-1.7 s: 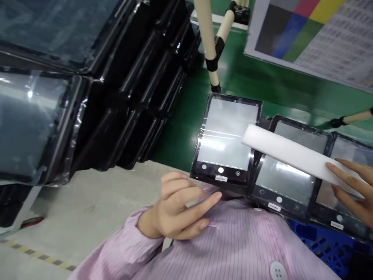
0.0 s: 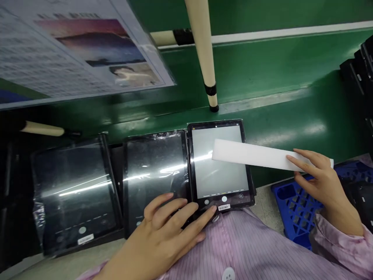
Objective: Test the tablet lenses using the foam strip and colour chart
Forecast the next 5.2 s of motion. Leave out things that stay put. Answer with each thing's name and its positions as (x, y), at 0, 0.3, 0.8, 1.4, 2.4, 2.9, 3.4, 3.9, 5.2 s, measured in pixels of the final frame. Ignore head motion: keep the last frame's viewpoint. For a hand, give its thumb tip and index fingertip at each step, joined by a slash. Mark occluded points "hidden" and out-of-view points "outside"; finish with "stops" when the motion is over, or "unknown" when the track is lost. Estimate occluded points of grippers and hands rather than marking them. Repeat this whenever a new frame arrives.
white foam strip: (271, 157) (285, 128) (269, 188) stops
black tablet: (76, 194) (76, 194) (76, 194) (76, 194) (76, 194) (47, 206) outside outside (31, 221)
left hand: (196, 224)/(211, 212) (166, 235)/(177, 223) (159, 244)/(165, 230) (101, 241)/(104, 222) (35, 215)/(45, 193) outside unknown
right hand: (296, 169)/(287, 157) (283, 161)/(293, 143) (245, 189)/(252, 162) (251, 181)/(257, 160) unknown

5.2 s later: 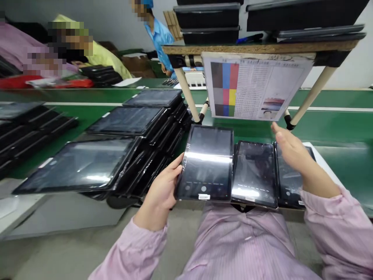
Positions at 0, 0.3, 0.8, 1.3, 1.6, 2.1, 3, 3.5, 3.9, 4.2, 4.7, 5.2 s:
black tablet: (255, 174) (255, 174) (253, 172) (257, 198) (239, 170) (238, 127) (236, 130) (235, 148) (249, 162) (250, 170) (252, 165) (252, 165)
black tablet: (294, 180) (294, 180) (294, 180) (294, 180) (294, 180) (294, 180) (294, 180) (294, 180) (294, 180) (294, 180) (307, 178) (324, 188)
left hand: (189, 164)/(188, 153) (187, 162)/(187, 156) (224, 190)/(237, 202) (231, 217)/(240, 195) (209, 186)/(214, 169) (230, 178)/(189, 142) (237, 178)/(192, 142) (205, 163)/(201, 148) (225, 163)/(220, 152) (232, 165)/(230, 156) (252, 195)/(255, 178) (271, 192)/(267, 174)
right hand: (274, 132)/(269, 122) (269, 138)/(269, 142) (268, 128)/(270, 141) unknown

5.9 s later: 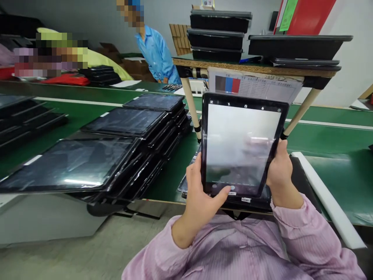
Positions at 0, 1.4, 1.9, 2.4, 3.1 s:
black tablet: (242, 148) (243, 165) (294, 182) (286, 184) (286, 184)
left hand: (227, 183)/(199, 152) (214, 169)/(210, 156) (276, 179)/(268, 167) (261, 186)/(267, 177) (215, 169)/(217, 162)
right hand: (282, 137)/(259, 136) (297, 157)/(288, 126) (342, 162)/(315, 150) (313, 165)/(305, 155) (290, 185)/(279, 171)

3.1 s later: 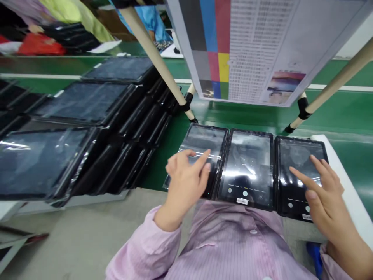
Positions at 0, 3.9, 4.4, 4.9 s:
black tablet: (119, 68) (87, 69) (65, 86) (190, 159)
black tablet: (82, 101) (117, 112) (129, 129) (249, 174)
black tablet: (41, 162) (151, 164) (198, 170) (328, 190)
right hand: (306, 189)/(292, 169) (168, 166)/(194, 152) (231, 171)/(240, 142) (362, 159)/(330, 149)

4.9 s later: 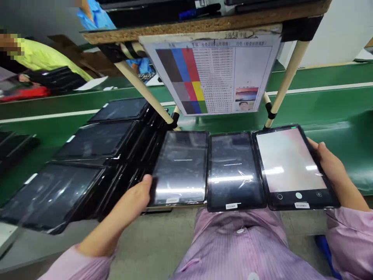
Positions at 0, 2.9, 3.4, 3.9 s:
black tablet: (181, 168) (178, 165) (188, 172) (176, 165)
black tablet: (291, 167) (284, 164) stops
left hand: (153, 175)/(154, 191) (153, 208)/(163, 187) (163, 139)/(171, 142) (135, 133)/(142, 131)

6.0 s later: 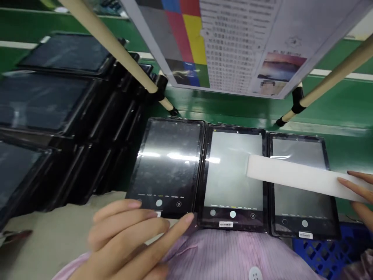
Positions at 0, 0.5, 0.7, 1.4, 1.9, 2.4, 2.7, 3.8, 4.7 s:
white foam strip: (328, 191) (336, 195) outside outside outside stops
black tablet: (234, 179) (234, 179) (234, 179) (234, 179) (234, 179) (229, 181) (220, 172) (136, 123) (213, 118)

